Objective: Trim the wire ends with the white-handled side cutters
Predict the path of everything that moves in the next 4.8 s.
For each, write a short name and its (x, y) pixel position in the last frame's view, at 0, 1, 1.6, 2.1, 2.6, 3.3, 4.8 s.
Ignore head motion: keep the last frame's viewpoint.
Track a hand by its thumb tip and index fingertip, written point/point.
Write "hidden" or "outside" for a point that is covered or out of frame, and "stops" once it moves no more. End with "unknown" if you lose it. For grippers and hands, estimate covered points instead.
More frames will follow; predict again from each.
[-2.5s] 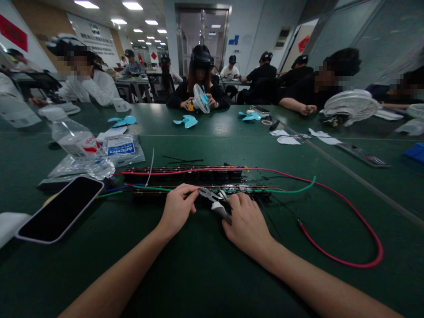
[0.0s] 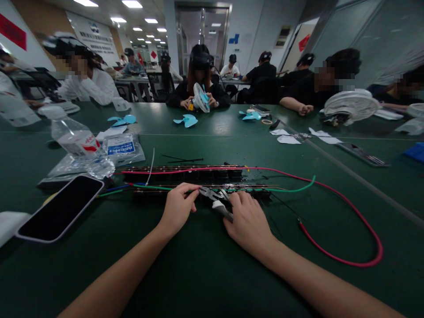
right hand: (229, 214)/(229, 204) (229, 213)/(228, 205) (231, 214)/(230, 204) (231, 212)/(229, 205) (231, 212)/(229, 205) (230, 215)/(230, 204) (229, 217)/(227, 193)

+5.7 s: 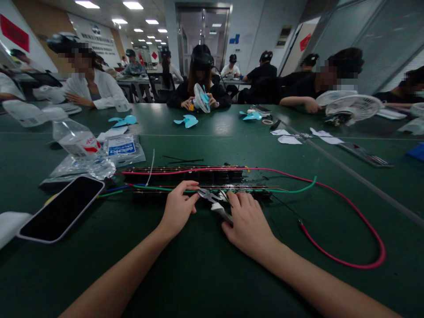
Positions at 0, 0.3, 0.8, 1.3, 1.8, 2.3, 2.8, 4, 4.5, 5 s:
right hand: (229, 218)/(226, 196) (229, 219)/(227, 196) (231, 219)/(229, 196) (231, 219)/(229, 196) (228, 218)/(226, 195) (227, 217)/(224, 195) (220, 216)/(222, 199) (224, 220)/(220, 208) (223, 218)/(220, 208) (222, 214)/(221, 201)

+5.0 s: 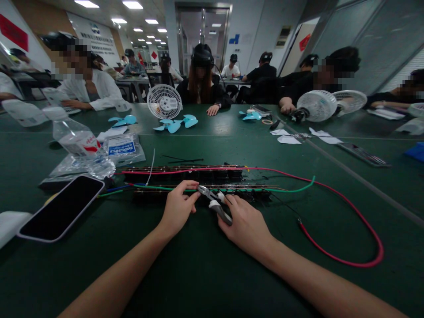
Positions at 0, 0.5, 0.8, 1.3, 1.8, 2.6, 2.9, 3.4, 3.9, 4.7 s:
right hand: (222, 213)/(221, 200) (224, 215)/(221, 203) (225, 216)/(225, 208) (226, 217)/(224, 207) (221, 217)/(220, 214) (221, 216)/(218, 207) (218, 218)/(220, 211) (219, 219)/(222, 216) (219, 219)/(221, 217) (226, 220)/(226, 211)

